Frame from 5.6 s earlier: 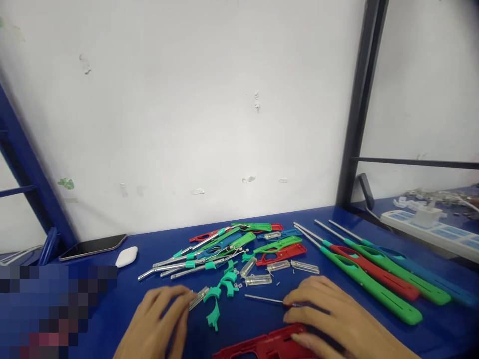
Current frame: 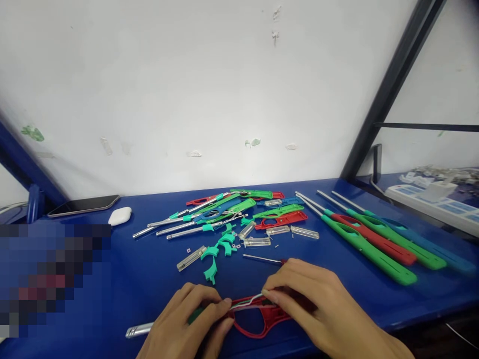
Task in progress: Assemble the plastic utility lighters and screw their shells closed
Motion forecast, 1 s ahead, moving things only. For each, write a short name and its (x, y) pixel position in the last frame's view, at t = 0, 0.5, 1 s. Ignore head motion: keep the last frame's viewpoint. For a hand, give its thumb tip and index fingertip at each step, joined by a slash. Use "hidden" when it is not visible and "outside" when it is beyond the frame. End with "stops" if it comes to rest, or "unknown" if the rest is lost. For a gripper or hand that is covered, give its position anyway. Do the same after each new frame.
left hand: (227, 312)/(236, 303) (236, 295)/(242, 305) (231, 297)/(242, 304)
right hand: (266, 290)/(264, 302) (268, 294)/(269, 304) (268, 308)/(268, 304)

